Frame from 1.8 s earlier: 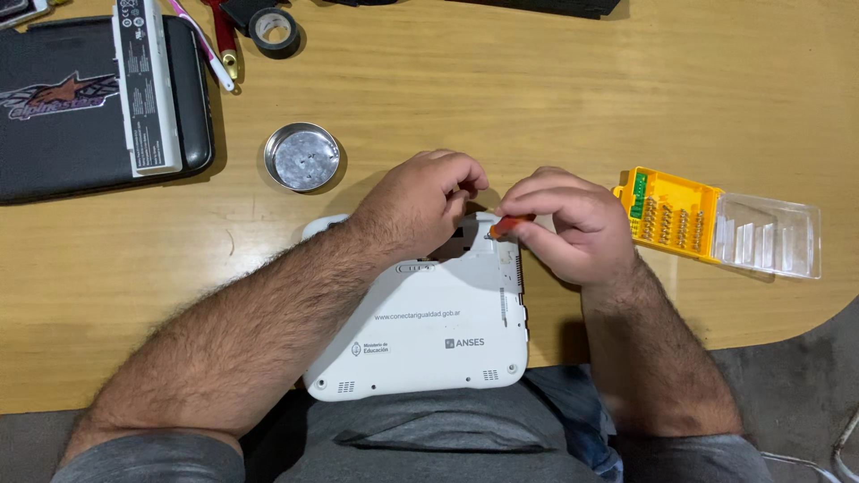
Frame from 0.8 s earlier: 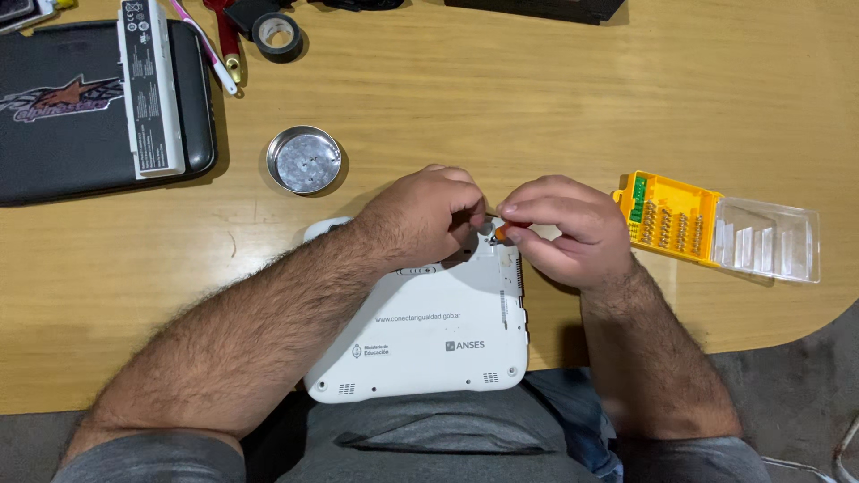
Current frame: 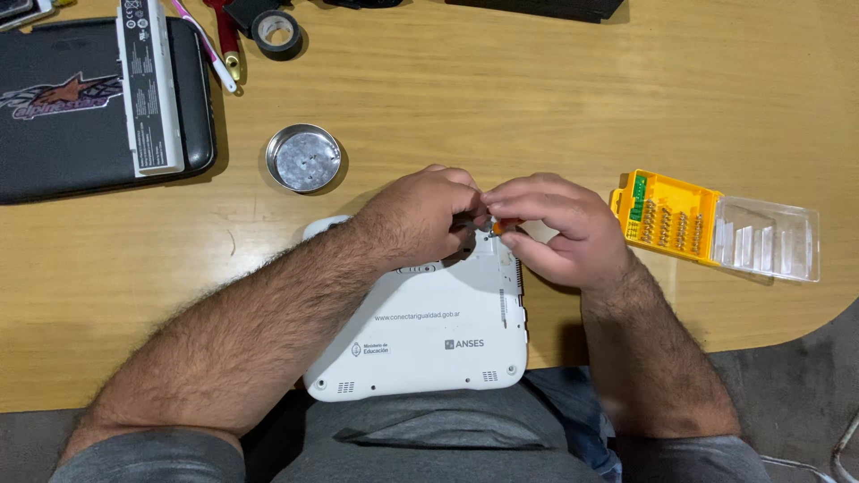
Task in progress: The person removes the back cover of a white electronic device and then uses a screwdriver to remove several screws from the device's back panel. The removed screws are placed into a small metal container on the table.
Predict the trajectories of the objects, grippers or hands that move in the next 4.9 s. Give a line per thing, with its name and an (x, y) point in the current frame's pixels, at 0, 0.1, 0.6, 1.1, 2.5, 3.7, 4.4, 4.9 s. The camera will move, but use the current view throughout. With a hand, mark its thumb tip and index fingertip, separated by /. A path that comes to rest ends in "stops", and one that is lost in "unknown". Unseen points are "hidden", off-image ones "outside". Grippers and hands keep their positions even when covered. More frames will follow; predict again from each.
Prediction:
red and orange screwdriver: (506, 225) (508, 223) (511, 226) (515, 226) (526, 201) (444, 238) stops
left hand: (466, 233)/(471, 225) (467, 234)/(469, 226) (468, 240)/(468, 234) (485, 245)/(483, 235) (310, 150)/(314, 147) (374, 224)/(379, 218) (371, 220)/(379, 216) (368, 220)/(378, 214)
right hand: (500, 229)/(489, 212) (495, 221)/(491, 204) (499, 221)/(496, 213) (508, 224)/(513, 209) (523, 203)/(555, 167) (439, 236)/(437, 232) (437, 235)/(437, 232) (445, 251)/(441, 224)

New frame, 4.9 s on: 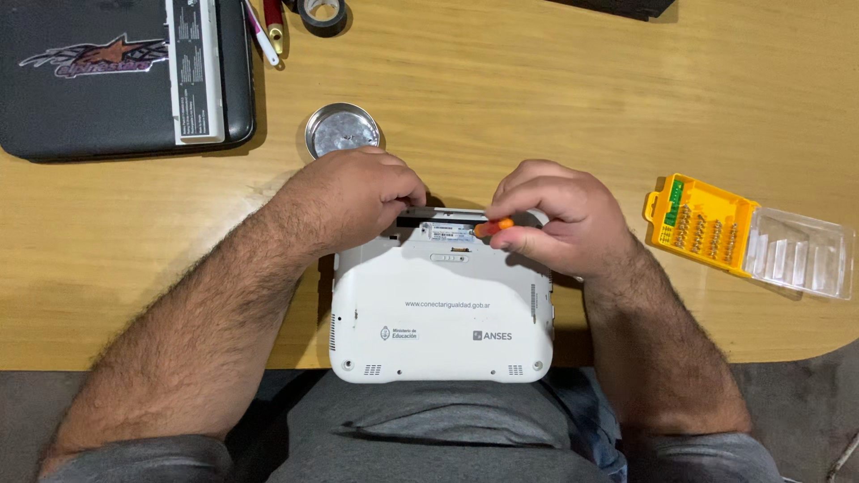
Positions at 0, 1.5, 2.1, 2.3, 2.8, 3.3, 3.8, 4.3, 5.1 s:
red and orange screwdriver: (493, 227) (498, 224) (503, 221) (491, 223) (507, 223) (496, 223) (501, 218) (507, 214) (532, 200)
left hand: (403, 205)/(414, 200) (504, 246)/(484, 215) (500, 240)/(488, 211) (495, 236)/(486, 210) (487, 232)/(471, 211) (485, 234)/(473, 212) (489, 237)/(469, 206) (457, 209)/(461, 204) (369, 154)/(365, 146)
right hand: (488, 240)/(485, 213) (486, 233)/(494, 211) (486, 232)/(490, 212) (492, 220)/(489, 213) (495, 233)/(491, 212) (497, 223)/(495, 215) (482, 232)/(483, 206) (494, 218)/(496, 198) (534, 207)/(535, 178)

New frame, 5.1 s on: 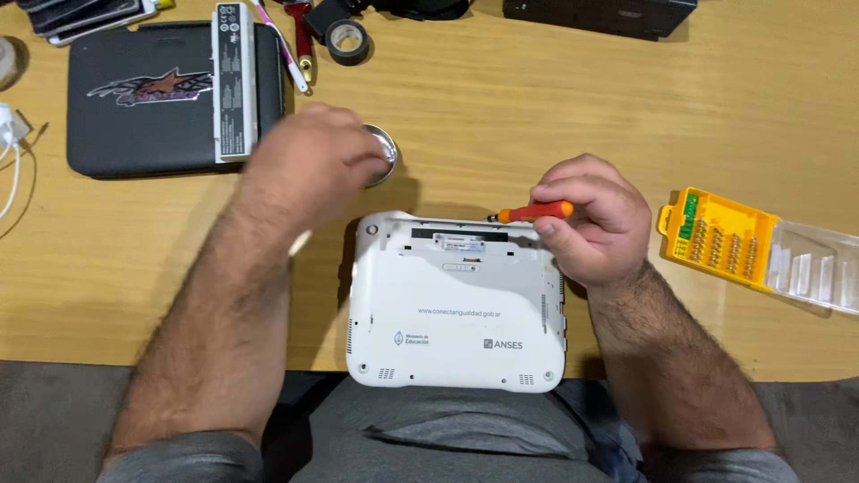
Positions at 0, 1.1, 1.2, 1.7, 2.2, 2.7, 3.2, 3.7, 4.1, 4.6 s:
red and orange screwdriver: (534, 212) (392, 222) (394, 220) (395, 223) (378, 232) (376, 230) (380, 219) (384, 223) (394, 226) (384, 225)
left hand: (384, 171)/(381, 164) (349, 219)/(366, 218) (355, 232)/(369, 231) (343, 230)/(363, 230) (372, 238)/(375, 228) (385, 245)/(383, 232) (403, 235)/(382, 215) (407, 245)/(399, 215) (405, 246)/(393, 218) (397, 237)/(386, 226)
right hand: (535, 219)/(537, 192) (380, 228)/(378, 210) (382, 228)/(380, 207) (383, 231)/(378, 212) (373, 237)/(368, 222) (375, 236)/(364, 228) (383, 230)/(363, 215) (388, 218)/(374, 212) stops

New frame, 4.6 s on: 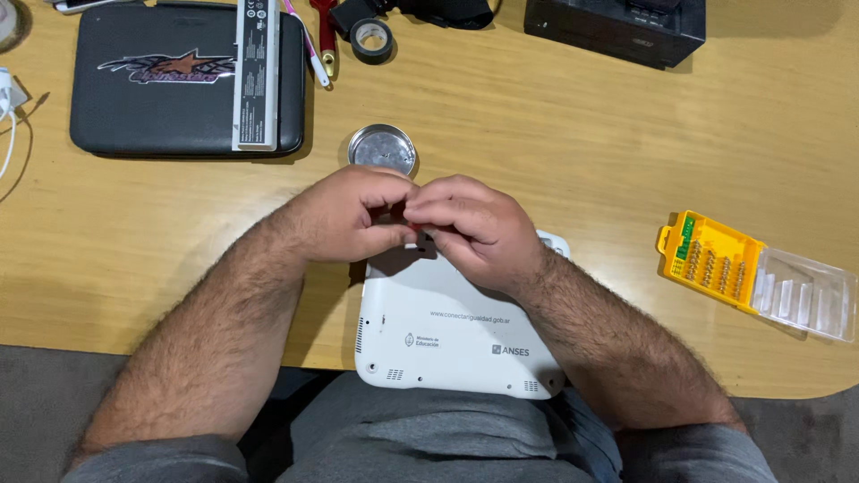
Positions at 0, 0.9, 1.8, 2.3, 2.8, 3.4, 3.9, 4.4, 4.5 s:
red and orange screwdriver: (413, 225) (417, 230) (420, 224) (415, 227) (424, 221) (434, 213) (429, 217) (441, 208) (448, 205)
left hand: (420, 239)/(411, 226) (415, 238)/(406, 226) (414, 238)/(409, 226) (419, 241)/(410, 230) (420, 245)/(408, 217) (389, 221)/(397, 213) (388, 227)/(394, 216) (406, 228)/(405, 218) (400, 218)/(397, 205)
right hand: (422, 223)/(403, 211) (433, 219)/(401, 215) (430, 230)/(409, 205) (425, 225)/(402, 215) (418, 229)/(408, 200) (439, 214)/(422, 185) (434, 216)/(416, 193) (454, 210)/(443, 186) (461, 205)/(452, 182)

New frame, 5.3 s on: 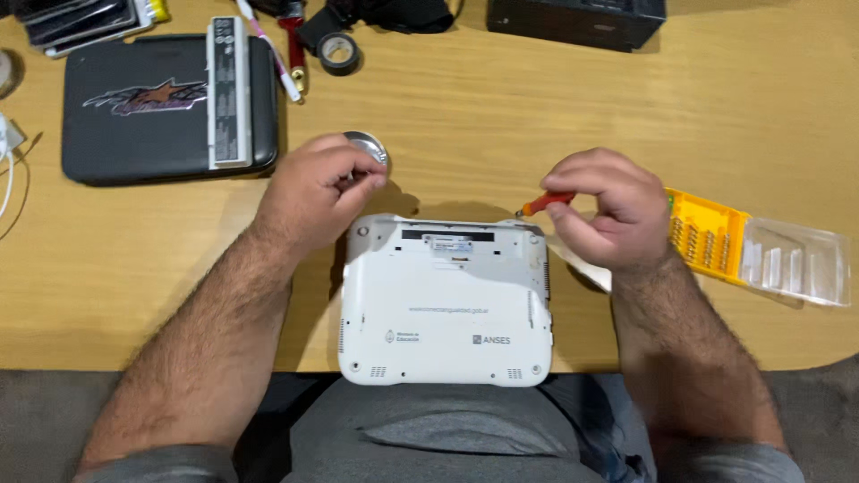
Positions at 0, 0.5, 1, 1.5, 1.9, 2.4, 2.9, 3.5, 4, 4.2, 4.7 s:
red and orange screwdriver: (545, 203) (536, 216) (497, 226) (499, 225) (498, 225) (494, 225) (516, 215) (457, 225) stops
left hand: (383, 178)/(382, 169) (427, 156)/(438, 145) (431, 195)/(436, 190) (438, 227)/(439, 219) (435, 226)/(438, 222) (431, 222)/(434, 218) (426, 221)/(430, 217) (408, 220)/(421, 214) stops
right hand: (543, 200)/(547, 183) (533, 214)/(532, 203) (496, 233)/(493, 230) (499, 227)/(499, 221) (495, 228)/(498, 220) (499, 229)/(490, 217) (542, 217)/(519, 208) (473, 237)/(461, 227) (471, 236)/(458, 221) (469, 236)/(460, 221) (459, 228)/(454, 199)

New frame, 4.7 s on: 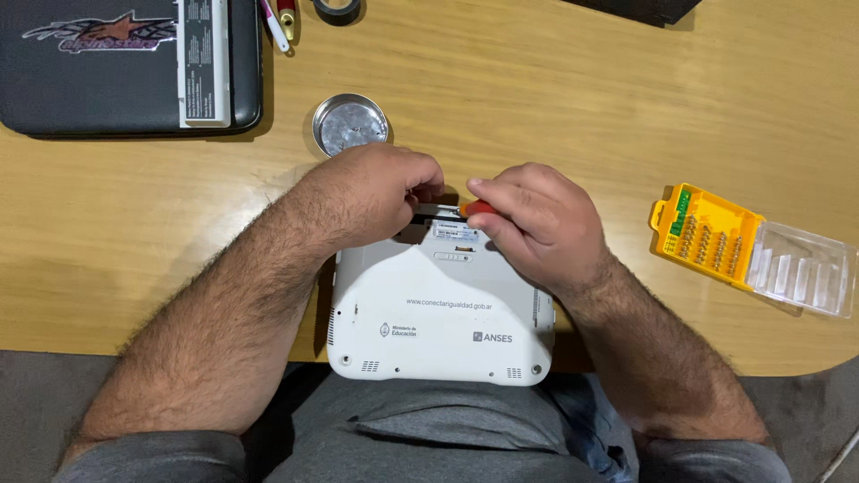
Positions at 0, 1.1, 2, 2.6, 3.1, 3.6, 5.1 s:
left hand: (406, 204)/(430, 198) (412, 209)/(428, 203) (435, 213)/(438, 208) (478, 224)/(463, 212) (482, 229)/(471, 205) (477, 222)/(464, 198) (479, 228)/(490, 178)
right hand: (473, 217)/(469, 183) (465, 219)/(469, 200) (474, 225)/(465, 203) (490, 207)/(465, 207) (477, 211)/(470, 206) (476, 217)/(475, 191) (475, 231)/(474, 189)

